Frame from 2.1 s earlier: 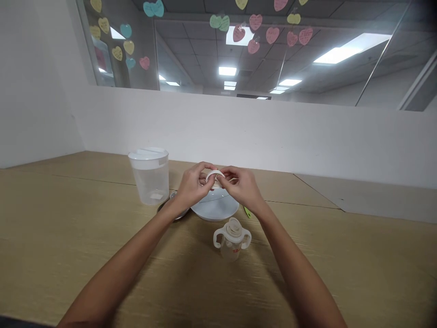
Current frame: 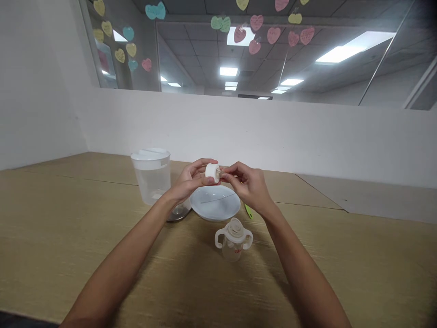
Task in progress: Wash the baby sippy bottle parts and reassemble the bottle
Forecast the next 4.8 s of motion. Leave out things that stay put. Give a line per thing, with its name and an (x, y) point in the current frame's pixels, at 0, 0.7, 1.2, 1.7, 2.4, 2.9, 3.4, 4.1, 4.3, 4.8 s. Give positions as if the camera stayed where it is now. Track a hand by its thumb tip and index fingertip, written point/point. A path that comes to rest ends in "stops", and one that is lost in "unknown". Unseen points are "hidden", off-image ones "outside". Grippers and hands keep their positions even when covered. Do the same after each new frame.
white screw collar ring: (212, 173) (213, 177) (223, 188) (240, 225) (236, 231) stops
clear silicone nipple: (220, 173) (220, 178) (230, 188) (240, 216) (237, 222) (236, 223) (236, 222) stops
left hand: (216, 180)/(217, 164) (216, 188)/(221, 170) (220, 202)/(232, 181) (230, 246)/(233, 229) (229, 250)/(229, 234) (227, 249)/(228, 236) (226, 248)/(222, 235) (228, 249)/(221, 237) (227, 249)/(228, 237) (226, 249)/(222, 237)
right hand: (223, 175)/(222, 177) (224, 180)/(218, 182) (235, 186)/(228, 188) (244, 215)/(243, 220) (238, 222)/(244, 223) (231, 220)/(246, 223) (222, 220)/(237, 221) (227, 220)/(248, 233) (238, 236)/(240, 226) (227, 227)/(240, 226)

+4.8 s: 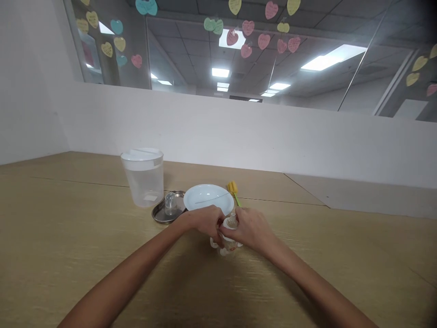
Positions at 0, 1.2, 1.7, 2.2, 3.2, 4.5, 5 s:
white screw collar ring: (230, 231) (215, 226) stops
clear silicone nipple: (232, 219) (216, 216) stops
clear dome bottle cap: (171, 203) (169, 201) (223, 192) (221, 210) (222, 214) stops
sippy bottle with white handles: (227, 242) (213, 239) stops
left hand: (222, 249)/(218, 237) (171, 201)/(170, 194) (215, 199)/(223, 181) (216, 219)/(221, 206) (215, 224)/(220, 211) (214, 236)/(224, 197) (212, 238)/(224, 202)
right hand: (222, 226)/(235, 225) (214, 219)/(230, 211) (220, 201)/(218, 183) (222, 224)/(219, 211) (224, 228)/(223, 216) unknown

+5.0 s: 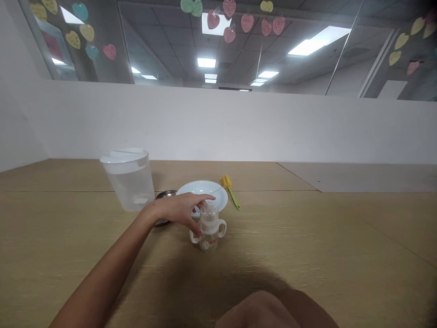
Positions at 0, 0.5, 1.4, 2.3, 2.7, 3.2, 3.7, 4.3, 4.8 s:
clear dome bottle cap: (210, 212) (209, 211) (208, 210) (208, 212) (219, 185) (209, 198) (207, 199) hidden hidden
left hand: (203, 237)/(215, 197) (202, 235)/(218, 208) (202, 239)/(212, 222) (201, 239)/(212, 220) (202, 240)/(213, 223) (201, 239)/(211, 225) (201, 239)/(216, 224) (199, 239)/(210, 225) (201, 240)/(210, 224)

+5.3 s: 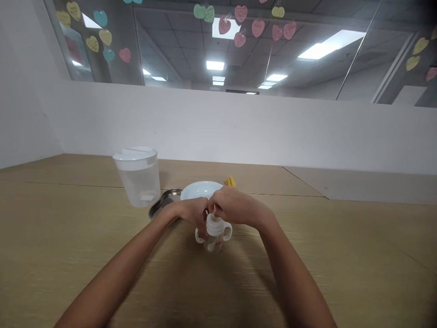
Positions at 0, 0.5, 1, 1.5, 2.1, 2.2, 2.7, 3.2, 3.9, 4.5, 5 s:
white screw collar ring: (214, 226) (215, 225) (216, 221) (220, 197) (227, 165) (230, 165) (227, 166) (222, 170) (208, 172) stops
clear silicone nipple: hidden (216, 216) (217, 212) (223, 188) (236, 162) (238, 162) (234, 162) (227, 165) (214, 169) (211, 169) (219, 158)
weighted straw with translucent disc: hidden hidden hidden (214, 222) (212, 172) (210, 172) (207, 190) (209, 198) (210, 203) stops
left hand: (205, 240)/(213, 226) (206, 243)/(212, 230) (207, 243)/(216, 228) (208, 237)/(223, 207) (215, 181)/(217, 183) (212, 179)/(213, 183) (207, 193)/(204, 194) (208, 205)/(206, 202) (213, 181)/(211, 163) (209, 180)/(208, 163) (208, 181)/(210, 162)

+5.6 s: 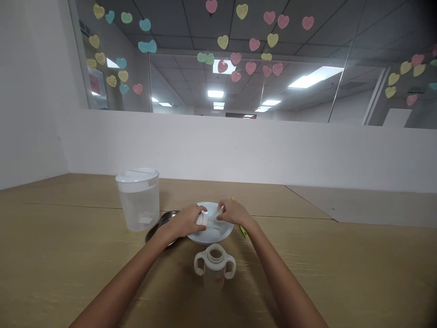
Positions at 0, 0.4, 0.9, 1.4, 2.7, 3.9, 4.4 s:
white screw collar ring: (202, 220) (203, 228) (204, 228) (204, 232) stops
clear silicone nipple: (218, 215) (213, 227) (213, 227) (217, 231) stops
thin wire straw brush: hidden hidden hidden (217, 213) (208, 203) (205, 195) (205, 198)
left hand: (204, 228)/(207, 213) (207, 237)/(203, 228) (208, 237)/(202, 229) (208, 226)/(202, 225) (205, 205)/(212, 206) (199, 199)/(200, 186) (200, 198)/(202, 201)
right hand: (219, 219)/(218, 213) (212, 238)/(216, 225) (213, 237)/(216, 226) (230, 208)/(226, 209) (215, 201)/(207, 205) (219, 197)/(213, 199) (213, 198)/(207, 199)

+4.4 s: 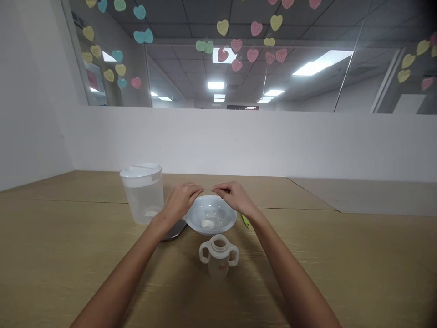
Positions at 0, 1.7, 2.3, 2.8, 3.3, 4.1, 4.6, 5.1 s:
thin wire straw brush: (207, 190) (218, 203) (216, 207) stops
left hand: (202, 191)/(204, 193) (193, 195)/(195, 189) (200, 198)/(201, 197) (217, 251)/(225, 223) (217, 271)/(234, 239) (202, 239)/(215, 198) (154, 188)/(118, 169) (156, 185)/(131, 159)
right hand: (216, 191)/(210, 192) (236, 199)/(232, 197) (234, 201)/(230, 199) (237, 193)/(234, 193) (241, 215)/(243, 215) (243, 222)/(245, 219) (251, 194)/(257, 198) (251, 195)/(257, 197)

